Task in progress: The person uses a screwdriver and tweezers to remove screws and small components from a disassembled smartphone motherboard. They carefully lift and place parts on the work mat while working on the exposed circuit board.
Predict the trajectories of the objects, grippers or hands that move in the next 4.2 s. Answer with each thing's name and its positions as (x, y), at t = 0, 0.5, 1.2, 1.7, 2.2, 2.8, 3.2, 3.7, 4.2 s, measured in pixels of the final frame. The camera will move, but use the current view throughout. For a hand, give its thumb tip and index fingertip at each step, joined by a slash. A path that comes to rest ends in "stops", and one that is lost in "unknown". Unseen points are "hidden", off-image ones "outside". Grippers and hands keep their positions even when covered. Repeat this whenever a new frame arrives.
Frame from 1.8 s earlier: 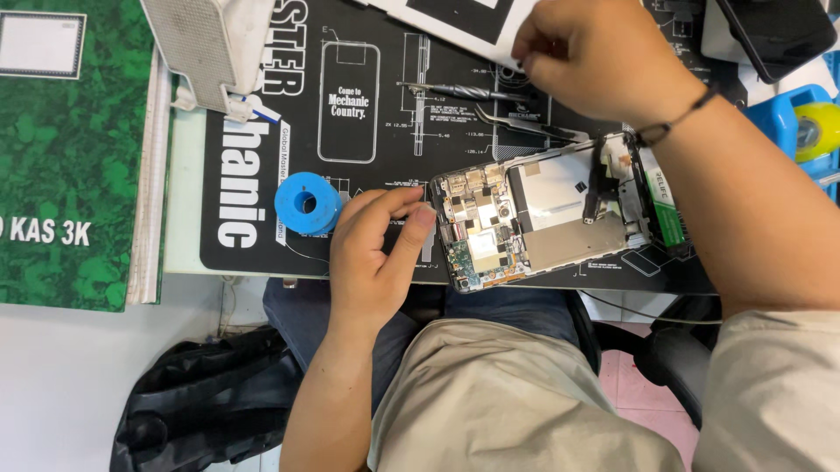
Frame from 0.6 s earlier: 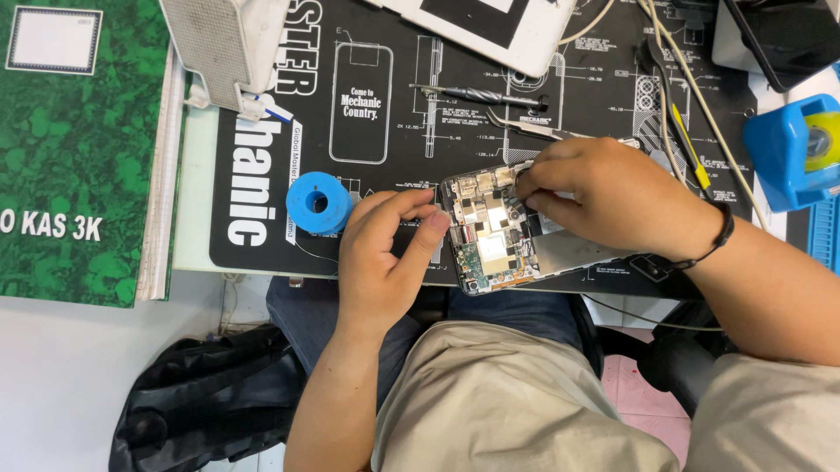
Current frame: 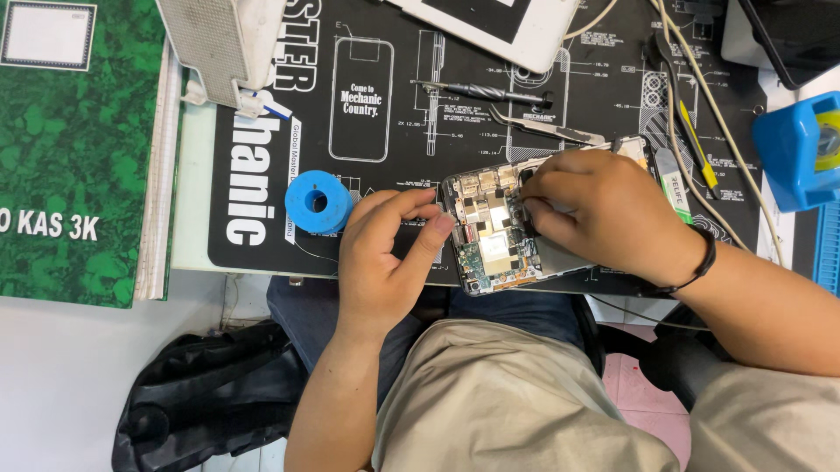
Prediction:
black plastic phone bracket strip: hidden hidden hidden hidden hidden (574, 94) (543, 149) (483, 170) (456, 162)
tiny square phone camera module: hidden hidden hidden (503, 39) (504, 49) (505, 64) stops
right hand: (533, 211)/(530, 197) (520, 200)/(520, 186) (518, 207)/(519, 193) (524, 22)/(520, 10) outside (587, 111)/(580, 99) (558, 182)/(544, 157) (524, 201)/(520, 187) (478, 178)/(469, 155)

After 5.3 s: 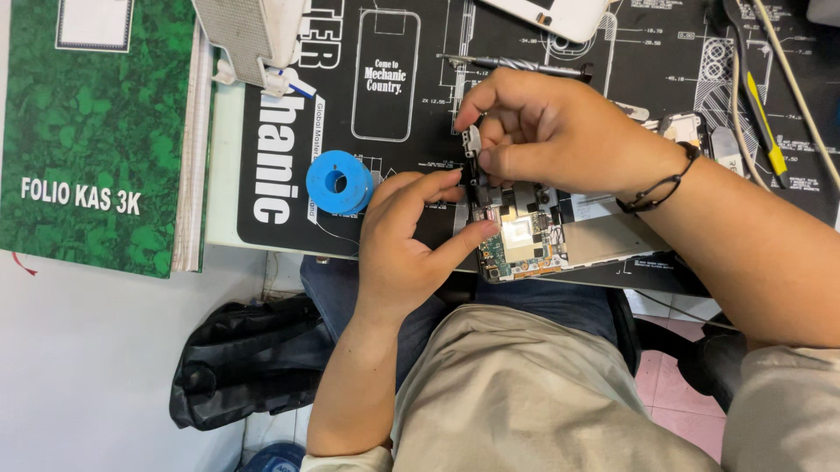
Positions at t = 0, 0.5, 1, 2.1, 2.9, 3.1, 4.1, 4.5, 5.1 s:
black plastic phone bracket strip: (472, 170) (457, 189) (468, 193) hidden (458, 240) (455, 242) (451, 230) (446, 218) (438, 199)
left hand: (490, 228)/(454, 176) (485, 219)/(462, 196) (476, 222)/(459, 184) (449, 209)/(430, 155) (430, 197)/(398, 148) (432, 196)/(397, 145) (421, 199)/(405, 152) (393, 198)/(393, 147) (407, 198)/(409, 161)
right hand: (484, 162)/(458, 129) (457, 149)/(461, 146) (475, 152)/(463, 146) (487, 237)/(468, 219) (474, 233)/(453, 217) (476, 236)/(452, 225) (469, 197)/(465, 179) (456, 249)/(423, 219) (459, 204)/(444, 185)

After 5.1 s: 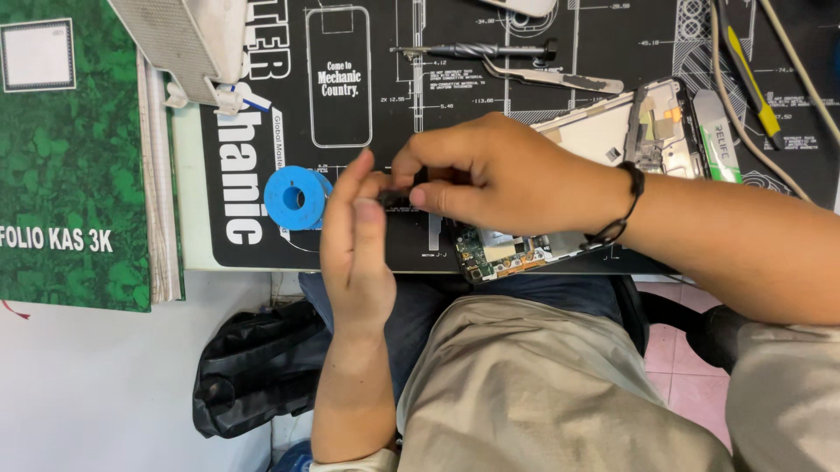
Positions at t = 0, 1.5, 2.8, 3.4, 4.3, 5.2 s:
disassembled smartphone with exposed motherboard: (577, 170) (577, 170) (577, 170) (577, 170) (577, 170) (531, 172)
black plastic phone bracket strip: (399, 199) (443, 181) (441, 205) (448, 202) (447, 197) (453, 214)
left hand: (367, 201)/(370, 158) (413, 206)/(399, 167) (435, 217)/(426, 179) (452, 224)/(440, 189) (450, 224)/(437, 174) (446, 234)/(443, 188)
right hand: (422, 202)/(405, 182) (448, 165)/(434, 150) (434, 186)/(420, 171) (443, 183)/(430, 163) (463, 184)/(456, 161) (594, 227)/(606, 215)

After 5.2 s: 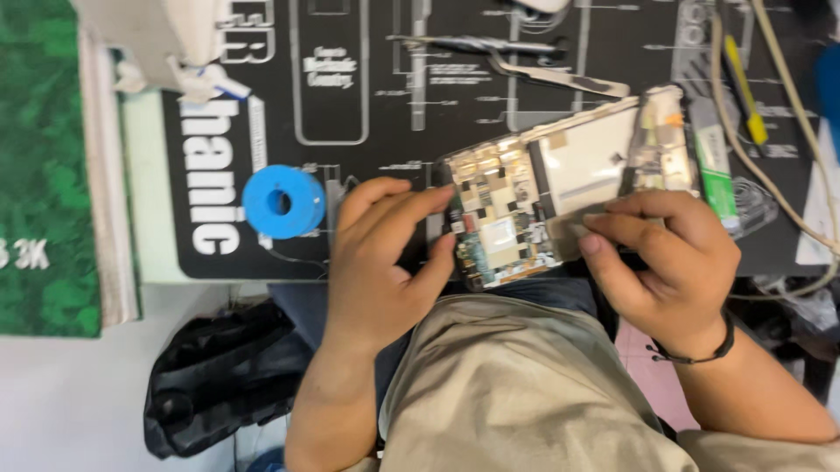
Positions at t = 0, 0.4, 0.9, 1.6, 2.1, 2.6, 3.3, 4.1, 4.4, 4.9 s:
disassembled smartphone with exposed motherboard: (571, 187) (580, 188) (571, 205) (566, 189) (565, 189) (567, 188) stops
curved metal tweezers: (562, 79) (562, 79) (529, 63) (520, 242) (514, 243) (511, 242) (510, 238) (512, 248) (515, 249) (530, 244)
left hand: (446, 241)/(445, 193) (479, 276)/(444, 176) (483, 304)/(442, 169) (486, 297)/(445, 171) (490, 295)/(446, 171) (487, 293)/(449, 173) (488, 290)/(456, 186) (498, 282)/(456, 191) (498, 280)/(451, 186) (468, 250)/(451, 179)
right hand: (594, 232)/(608, 222) (700, 147)/(711, 123) (545, 80)/(557, 58) (544, 252)/(544, 240) (528, 256)/(529, 241) (526, 250)/(521, 241) (525, 242)/(521, 231) (527, 258)/(531, 254) (531, 256)/(531, 248) (551, 255)/(552, 245)

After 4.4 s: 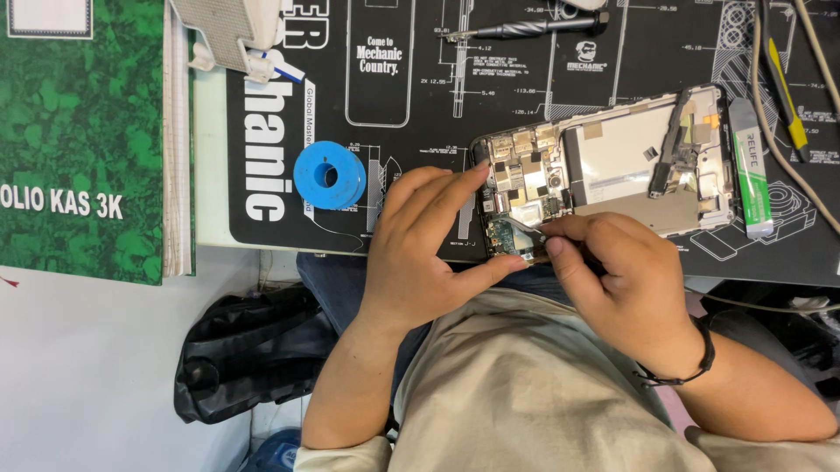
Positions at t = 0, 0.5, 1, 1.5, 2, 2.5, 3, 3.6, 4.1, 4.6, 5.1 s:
left hand: (524, 263)/(484, 167) (496, 232)/(485, 160) (490, 201)/(476, 135) (484, 206)/(481, 132) (482, 211)/(477, 134) (485, 211)/(479, 137) (491, 225)/(481, 137) (490, 226)/(482, 134) (487, 227)/(479, 135) (489, 216)/(483, 138) (488, 219)/(481, 141)
right hand: (557, 243)/(557, 235) (577, 243)/(578, 233) (566, 249)/(567, 233) (568, 246)/(572, 234) (556, 240)/(560, 229) (555, 236)/(561, 215) (557, 229)/(560, 215) (556, 236)/(556, 225) (562, 237)/(565, 228) stops

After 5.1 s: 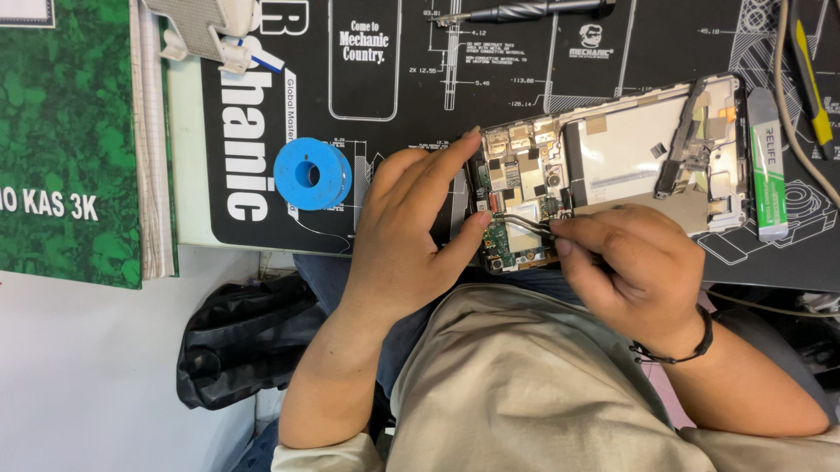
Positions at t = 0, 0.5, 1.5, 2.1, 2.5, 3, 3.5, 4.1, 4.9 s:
left hand: (483, 218)/(475, 135) (481, 217)/(473, 135) (483, 218)/(474, 141) (480, 218)/(471, 142) (480, 218)/(471, 142) (485, 217)/(469, 143) (484, 216)/(470, 148) (482, 218)/(473, 157) (482, 222)/(476, 165)

